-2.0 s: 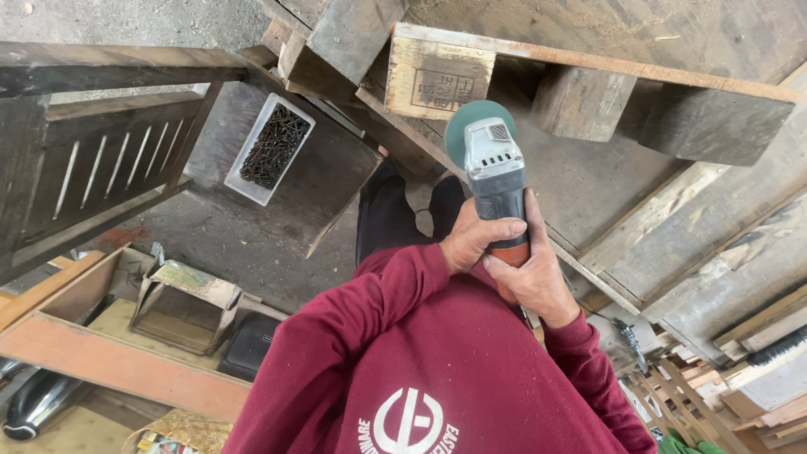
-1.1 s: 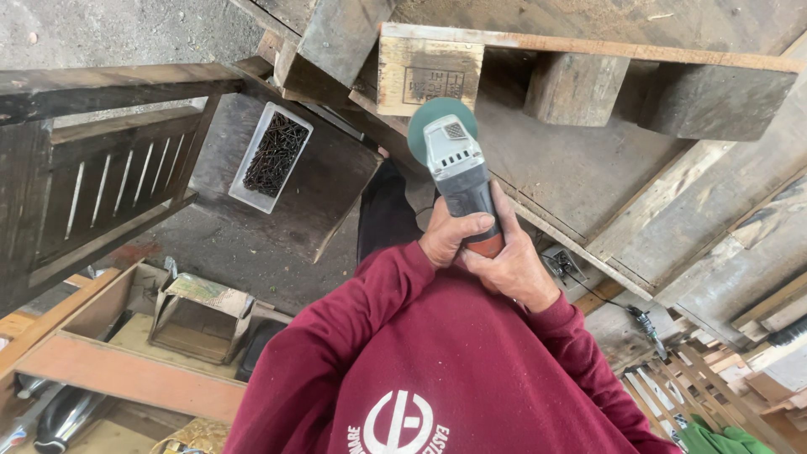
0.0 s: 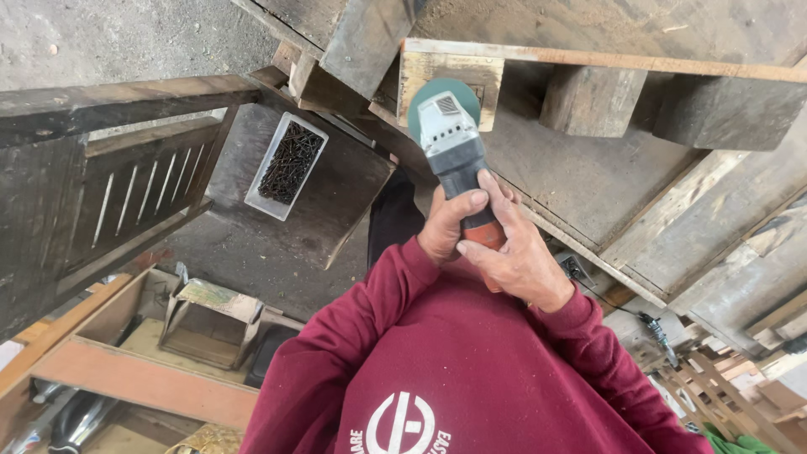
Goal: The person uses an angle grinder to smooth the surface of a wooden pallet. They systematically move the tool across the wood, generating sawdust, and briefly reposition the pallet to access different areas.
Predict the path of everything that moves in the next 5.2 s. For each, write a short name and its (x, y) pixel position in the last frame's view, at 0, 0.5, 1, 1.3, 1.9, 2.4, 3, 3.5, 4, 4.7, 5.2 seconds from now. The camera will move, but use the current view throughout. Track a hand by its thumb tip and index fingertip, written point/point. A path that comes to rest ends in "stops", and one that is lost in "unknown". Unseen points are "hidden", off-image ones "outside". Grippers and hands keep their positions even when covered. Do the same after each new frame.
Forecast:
angle grinder with green disc: (459, 169) (489, 174) (519, 184) (517, 179) (467, 161) (464, 162) (460, 134) (448, 142) (463, 170) (482, 163) (500, 146)
left hand: (481, 193)/(500, 184) (509, 206)/(528, 197) (538, 215)/(548, 204) (534, 207)/(547, 200) (491, 183)/(496, 169) (489, 181)/(494, 161) (483, 161)/(489, 150) (470, 158)/(477, 144) (488, 181)/(491, 158) (504, 174)/(512, 157) (525, 174)/(534, 156)
right hand: (464, 248)/(487, 173) (484, 254)/(516, 181) (505, 262)/(547, 189) (502, 254)/(545, 181) (474, 240)/(498, 161) (470, 236)/(493, 152) (470, 215)/(496, 139) (464, 214)/(483, 136) (473, 235)/(493, 154) (487, 233)/(514, 153) (502, 224)/(541, 148)

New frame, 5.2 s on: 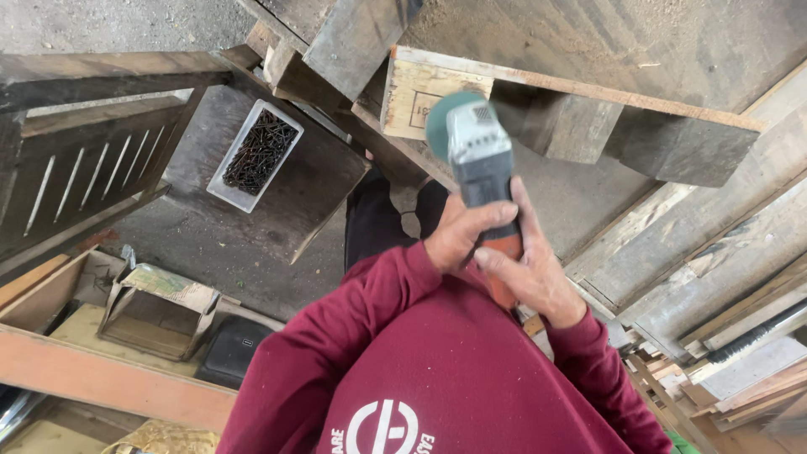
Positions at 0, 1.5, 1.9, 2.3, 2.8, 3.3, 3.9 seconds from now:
angle grinder with green disc: (483, 182) (482, 203) (501, 209) (449, 205) (465, 213) (491, 220) (468, 208)
left hand: (507, 213)/(514, 194) (500, 230)/(511, 213) (519, 239)/(527, 219) (470, 233)/(484, 216) (485, 242)/(494, 220) (510, 248)/(519, 231) (488, 236)/(503, 224)
right hand: (481, 257)/(520, 185) (479, 276)/(515, 201) (490, 281)/(534, 208) (453, 280)/(482, 202) (465, 286)/(498, 213) (484, 291)/(521, 220) (467, 283)/(500, 211)

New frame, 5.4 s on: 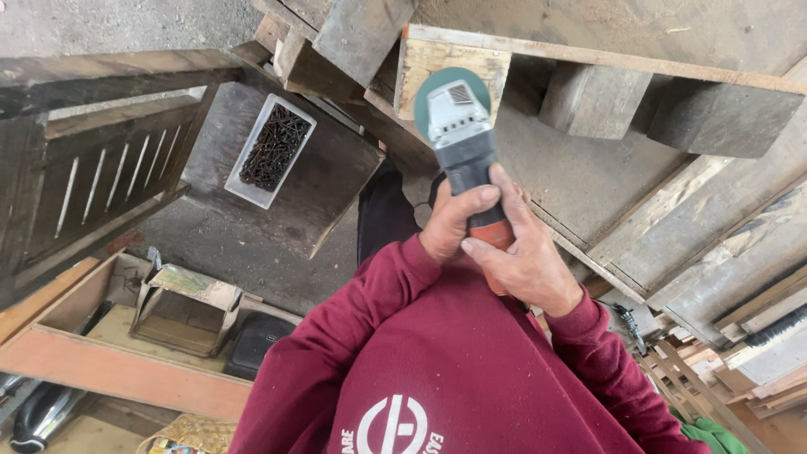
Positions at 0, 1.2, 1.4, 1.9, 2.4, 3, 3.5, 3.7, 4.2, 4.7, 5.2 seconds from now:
angle grinder with green disc: (468, 161) (525, 179) (513, 167) (477, 156) (497, 163) (524, 169) (526, 147) (519, 173) (514, 147) (485, 151) (464, 147)
left hand: (488, 191)/(503, 176) (543, 209)/(551, 192) (535, 191)/(543, 177) (498, 177)/(510, 164) (518, 187)/(527, 172) (546, 195)/(551, 178) (550, 177)/(553, 167) (545, 189)/(548, 169) (536, 184)/(537, 166) (510, 164)/(517, 146) (486, 171)/(495, 153)
right hand: (469, 246)/(499, 167) (510, 253)/(559, 182) (498, 243)/(546, 164) (476, 231)/(510, 153) (493, 239)/(531, 162) (514, 243)/(559, 171) (515, 227)/(562, 157) (511, 239)/(553, 162) (511, 234)/(549, 160) (488, 221)/(521, 136) (470, 224)/(502, 139)

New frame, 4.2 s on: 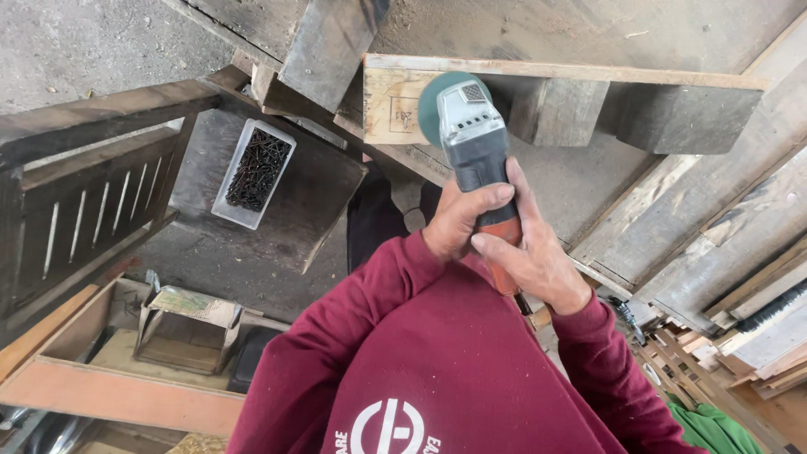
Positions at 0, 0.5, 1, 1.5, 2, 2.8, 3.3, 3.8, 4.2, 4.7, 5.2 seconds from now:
angle grinder with green disc: (480, 166) (452, 173) (431, 171) (414, 169) (425, 212) (510, 199) (500, 186) (494, 209) (454, 197) (437, 176) (429, 167)
left hand: (503, 203)/(506, 182) (475, 187)/(484, 166) (453, 194)/(463, 173) (437, 191)/(448, 172) (448, 222)/(455, 196) (531, 225)/(534, 204) (527, 208)/(534, 186) (516, 236)/(521, 212) (476, 211)/(484, 190) (463, 204)/(470, 186) (457, 196)/(464, 180)
right hand: (485, 252)/(517, 176) (460, 242)/(486, 156) (442, 245)/(468, 160) (433, 244)/(455, 163) (437, 276)/(452, 190) (504, 270)/(546, 195) (506, 257)/(537, 170) (496, 280)/(529, 199) (459, 265)/(486, 179) (448, 252)/(476, 173) (443, 246)/(467, 163)

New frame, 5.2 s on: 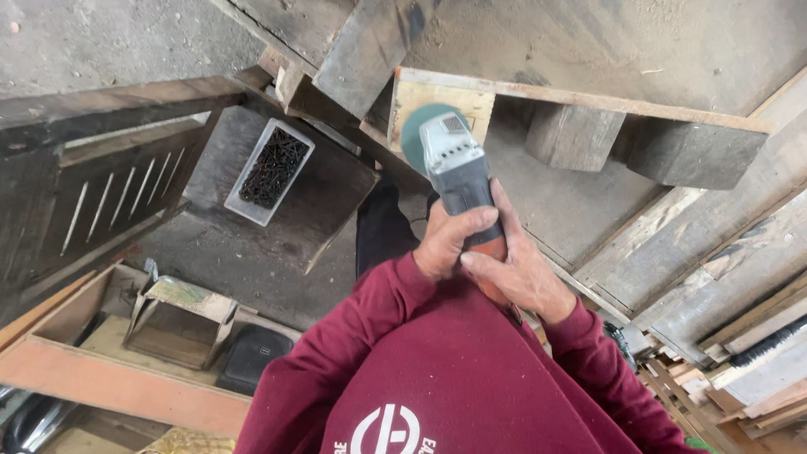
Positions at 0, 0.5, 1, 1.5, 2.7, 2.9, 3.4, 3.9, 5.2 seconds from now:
angle grinder with green disc: (463, 190) (455, 211) (453, 207) (462, 183) (474, 171) (483, 160) (457, 179) (462, 221) (440, 189)
left hand: (489, 220)/(493, 205) (475, 224)/(478, 195) (475, 224)/(483, 204) (483, 207)/(491, 186) (507, 191)/(517, 155) (506, 188)/(519, 154) (481, 209)/(496, 183) (482, 244)/(489, 223) (474, 207)/(482, 172)
right hand: (470, 266)/(498, 189) (461, 271)/(486, 190) (463, 270)/(487, 190) (471, 255)/(499, 176) (496, 236)/(511, 150) (496, 232)/(519, 144) (475, 257)/(495, 171) (467, 290)/(496, 211) (472, 254)/(471, 166)

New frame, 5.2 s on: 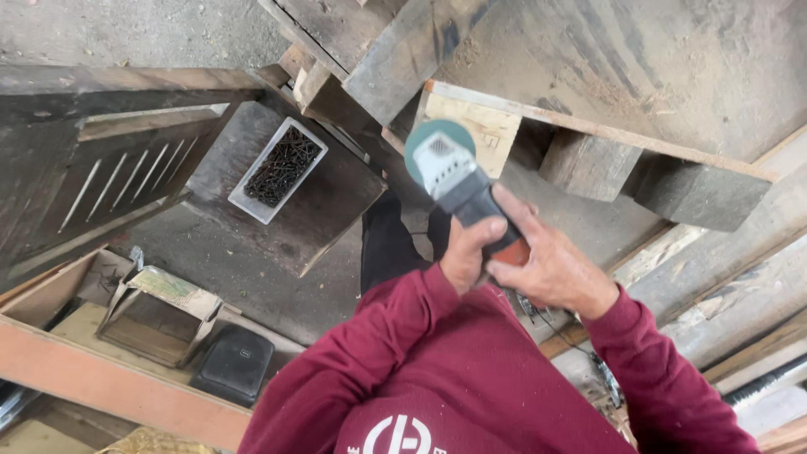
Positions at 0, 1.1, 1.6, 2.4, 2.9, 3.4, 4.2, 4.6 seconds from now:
angle grinder with green disc: (467, 198) (612, 208) (646, 219) (699, 240) (596, 233) (529, 232) (536, 223) (528, 233)
left hand: (501, 218)/(509, 185) (633, 235)/(632, 218) (671, 248)/(668, 229) (722, 268)/(713, 255) (622, 263)/(619, 245) (552, 263)/(552, 245) (556, 254)/(554, 245) (552, 251)/(552, 234)
right hand: (493, 266)/(500, 178) (600, 279)/(650, 206) (634, 287)/(682, 218) (676, 301)/(725, 249) (581, 302)/(626, 232) (520, 303)/(560, 237) (530, 294)/(566, 230) (526, 295)/(561, 226)

